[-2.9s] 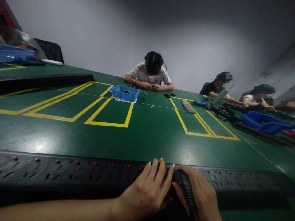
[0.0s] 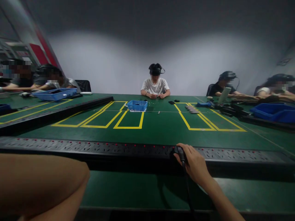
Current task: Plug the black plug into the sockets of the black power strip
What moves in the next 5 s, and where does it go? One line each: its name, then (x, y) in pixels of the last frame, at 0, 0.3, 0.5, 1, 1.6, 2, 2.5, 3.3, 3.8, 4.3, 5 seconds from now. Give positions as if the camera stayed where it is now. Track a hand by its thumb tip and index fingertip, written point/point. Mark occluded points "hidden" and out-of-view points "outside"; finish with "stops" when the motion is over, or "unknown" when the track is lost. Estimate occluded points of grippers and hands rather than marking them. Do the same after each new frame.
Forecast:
black plug with cord: (179, 152) (180, 153) (197, 142) (171, 146) (167, 151) (167, 151) (173, 147) (179, 147) stops
right hand: (176, 153)/(176, 146) (173, 152)/(176, 148) (192, 136)/(189, 139) (165, 143)/(167, 144) (163, 148)/(165, 147) (165, 154)/(165, 150) (173, 149)/(168, 149) (178, 148)/(173, 144) stops

